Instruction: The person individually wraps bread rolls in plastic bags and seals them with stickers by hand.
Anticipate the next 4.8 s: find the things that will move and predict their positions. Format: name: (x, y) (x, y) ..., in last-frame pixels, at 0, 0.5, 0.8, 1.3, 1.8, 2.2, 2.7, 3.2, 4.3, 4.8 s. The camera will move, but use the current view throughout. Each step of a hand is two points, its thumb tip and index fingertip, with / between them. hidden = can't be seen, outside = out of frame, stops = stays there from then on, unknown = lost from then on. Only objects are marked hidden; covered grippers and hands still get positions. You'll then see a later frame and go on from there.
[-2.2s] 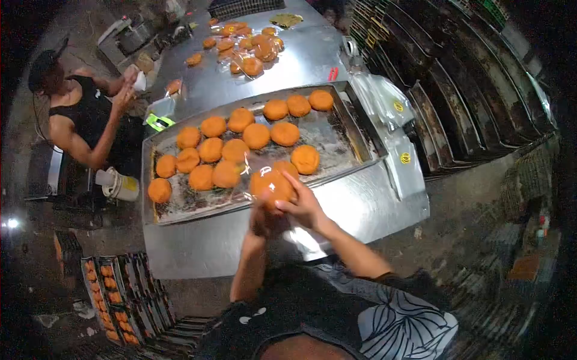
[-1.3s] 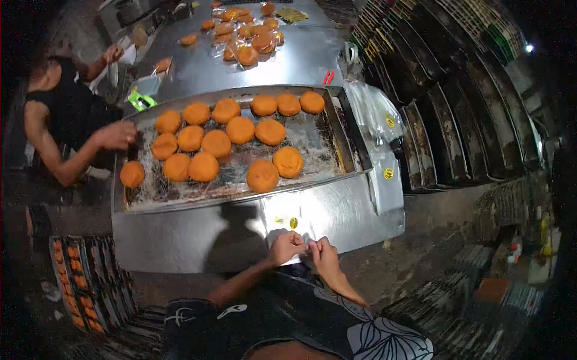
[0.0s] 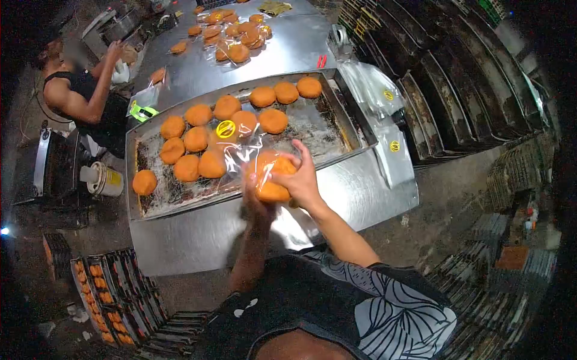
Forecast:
round golden bread roll: (273, 175) (228, 184) (259, 80) hidden hidden hidden hidden hidden hidden hidden
round golden bread roll: (273, 121) (273, 121) (273, 121) (273, 121) (273, 121) (264, 131) (227, 171) (267, 49) (284, 42) (284, 42)
clear plastic bag with yellow sticker: (245, 153) (220, 184) (251, 82) hidden hidden hidden hidden hidden hidden hidden
clear plastic bag with yellow sticker: hidden hidden hidden (306, 217) (276, 167) (182, 197) (229, 174) (266, 51) (284, 42) (284, 42)
clear plastic bag with yellow sticker: hidden hidden hidden hidden hidden hidden hidden (299, 228) (286, 180) (175, 198)
left hand: (249, 178)/(249, 157) (231, 200)/(238, 182) (305, 236)/(306, 227) (314, 219)/(314, 215) (264, 176)/(262, 166) (168, 193)/(171, 184) (241, 182)/(251, 172) (299, 231)/(300, 226) (278, 204)/(275, 197) (145, 201)/(148, 192)
right hand: (265, 179)/(286, 145) (240, 191)/(249, 167) (237, 127)/(236, 116) (318, 224)/(322, 223) (290, 159)/(275, 155) (260, 143)/(262, 128) (252, 191)/(258, 161) (285, 214)/(282, 208) (284, 172)/(271, 171) (235, 134)/(237, 116)

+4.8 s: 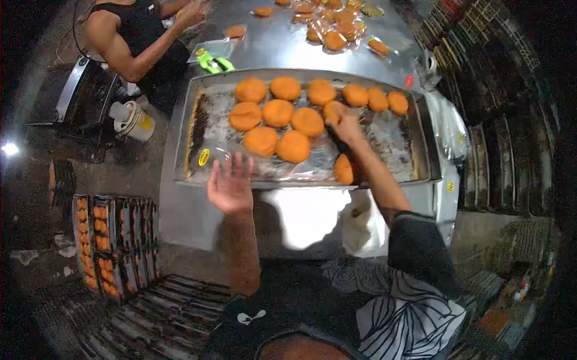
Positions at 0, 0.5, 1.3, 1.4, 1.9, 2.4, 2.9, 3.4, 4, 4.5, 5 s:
round golden bread roll: (334, 113) (314, 164) (286, 37) (285, 32) stops
round golden bread roll: (398, 103) (398, 103) (398, 103) (398, 103) (398, 103) (358, 131) (328, 192) (372, 170) hidden hidden hidden
clear plastic bag with yellow sticker: (221, 165) (307, 156) (286, 37) stops
clear plastic bag with yellow sticker: hidden hidden (367, 225) (374, 227) (372, 152) (266, 190) (304, 171) (386, 166) hidden hidden hidden
clear plastic bag with yellow sticker: hidden hidden hidden hidden hidden hidden hidden hidden (381, 233) (322, 189) (291, 180)
left hand: (215, 169)/(221, 159) (301, 174)/(313, 159) (377, 233)/(379, 230) (382, 240)/(383, 235) (377, 175)/(376, 164) (267, 193)/(264, 175) (311, 183)/(319, 164) (362, 237)/(359, 235) (385, 241)/(382, 241) (326, 199)/(334, 186) (291, 190)/(291, 168)
right hand: (328, 124)/(334, 107) (320, 190)/(354, 156) (371, 245)/(372, 244) (381, 243)/(385, 246) (412, 168)/(400, 155) (364, 132)/(367, 120) (330, 215)/(377, 181) (388, 142)/(386, 133) (384, 249)/(383, 242) (356, 201)/(344, 195) (356, 192)/(375, 169)

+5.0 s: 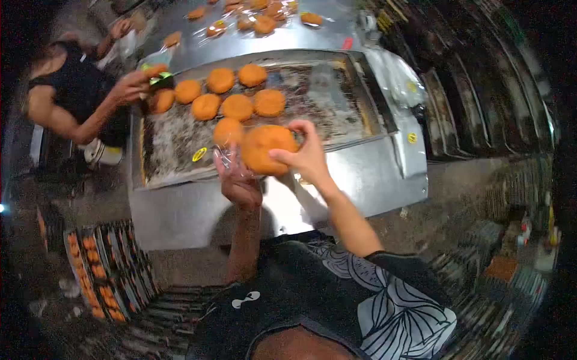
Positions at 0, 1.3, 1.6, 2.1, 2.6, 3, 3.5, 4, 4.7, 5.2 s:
round golden bread roll: (269, 149) (313, 6) stops
round golden bread roll: (228, 132) (228, 132) (228, 132) (227, 181) (241, 167) (262, 16) hidden hidden hidden hidden
round golden bread roll: (269, 103) (269, 103) (269, 103) (269, 103) (269, 103) (269, 103) (269, 103) (269, 103) (256, 167) (268, 150)
clear plastic bag with yellow sticker: (216, 160) (313, 6) stops
clear plastic bag with yellow sticker: hidden (303, 182) (179, 189) (169, 181) (224, 165) (260, 9) hidden hidden hidden hidden
clear plastic bag with yellow sticker: hidden hidden hidden hidden hidden hidden (331, 198) (236, 146) (202, 154) (230, 140)
left hand: (217, 169)/(216, 150) (319, 201)/(319, 196) (189, 196)/(185, 185) (185, 189)/(172, 178) (246, 184)/(254, 165) (325, 216)/(322, 211) (332, 204)/(329, 202) (248, 167)/(248, 153) (228, 163)/(208, 148) (254, 154)/(233, 134)
right hand: (277, 156)/(296, 129) (320, 184)/(311, 184) (220, 169)/(216, 159) (218, 204)/(210, 173) (256, 184)/(276, 146) (272, 94)/(282, 66) (336, 210)/(335, 207) (271, 154)/(253, 149) (258, 182)/(275, 149) (276, 172)/(313, 133)

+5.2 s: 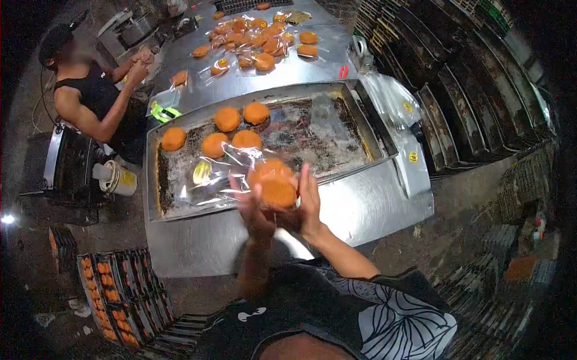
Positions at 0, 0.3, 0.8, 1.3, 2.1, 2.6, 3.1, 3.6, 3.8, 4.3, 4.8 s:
round golden bread roll: (273, 184) (252, 189) (269, 57) hidden hidden hidden hidden hidden hidden hidden hidden
round golden bread roll: (247, 142) (247, 142) (247, 142) (247, 142) (219, 176) (252, 182) hidden hidden hidden hidden hidden
round golden bread roll: (215, 145) (215, 145) (215, 145) (215, 145) (215, 145) (215, 145) (215, 145) (215, 145) (215, 145) (241, 164) (234, 187)
clear plastic bag with yellow sticker: (236, 178) (246, 182) (272, 51) hidden hidden hidden hidden hidden hidden hidden hidden
clear plastic bag with yellow sticker: hidden hidden (315, 241) (321, 216) (164, 206) (250, 181) hidden hidden hidden hidden hidden
clear plastic bag with yellow sticker: hidden hidden hidden hidden hidden hidden (318, 241) (310, 200) (255, 181) (165, 226) (220, 185)
left hand: (258, 190)/(240, 172) (260, 198)/(276, 189) (323, 236)/(322, 232) (329, 231)/(328, 228) (168, 204)/(166, 199) (277, 211)/(277, 201) (323, 230)/(323, 229) (324, 217)/(327, 215) (247, 202)/(247, 190) (145, 228)/(147, 212) (220, 196)/(231, 173)
right hand: (279, 204)/(307, 168) (279, 208)/(297, 173) (306, 211)/(304, 202) (331, 232)/(332, 230) (217, 186)/(215, 159) (270, 190)/(274, 170) (328, 247)/(329, 248) (330, 193)/(320, 192) (273, 183)/(258, 175) (233, 169)/(236, 155) (249, 209)/(244, 185)

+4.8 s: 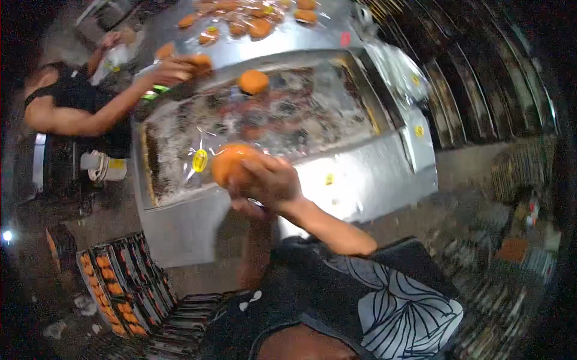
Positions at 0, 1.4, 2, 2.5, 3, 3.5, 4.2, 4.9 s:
round golden bread roll: (234, 166) (305, 27) stops
round golden bread roll: (253, 82) (253, 82) (200, 173) (231, 185) hidden hidden hidden hidden
metal baking tray of rolls: hidden hidden hidden hidden outside outside outside (292, 349)
round golden bread roll: hidden hidden hidden hidden hidden outside outside (460, 296)
clear plastic bag with yellow sticker: (216, 162) (305, 27) stops
clear plastic bag with yellow sticker: hidden (225, 169) (143, 204) (204, 208) hidden hidden hidden hidden
left hand: (224, 183)/(234, 153) (224, 181)/(221, 167) (159, 211)/(152, 193) (257, 222)/(251, 212) (246, 320)/(239, 303) outside outside (258, 331)/(257, 313)
right hand: (258, 195)/(252, 169) (257, 157)/(246, 154) (191, 206)/(168, 188) (246, 222)/(241, 192) (171, 218)/(160, 194) outside outside outside

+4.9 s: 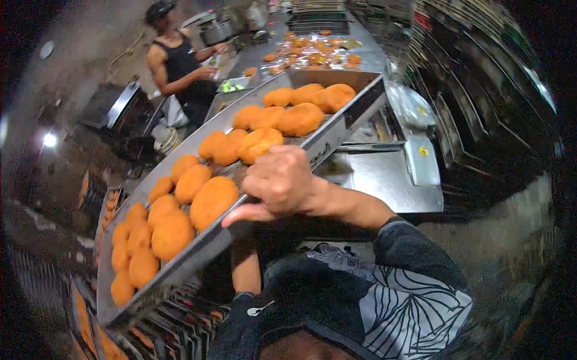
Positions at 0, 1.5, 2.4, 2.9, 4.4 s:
metal baking tray of rolls: (225, 180) (311, 115) stops
round golden bread roll: (338, 96) (380, 104) (381, 108) (354, 114) (314, 110)
clear plastic bag with yellow sticker: hidden (339, 174) (289, 115) (269, 113) (307, 108)
left hand: (215, 193)/(225, 182) (340, 175)/(342, 181) (287, 114)/(291, 112) (264, 114)/(268, 110) (288, 114)/(305, 115)
right hand: (231, 223)/(267, 192) (341, 175)/(342, 179) (372, 112)/(377, 111) (356, 118)/(360, 112) (316, 133)/(330, 102)

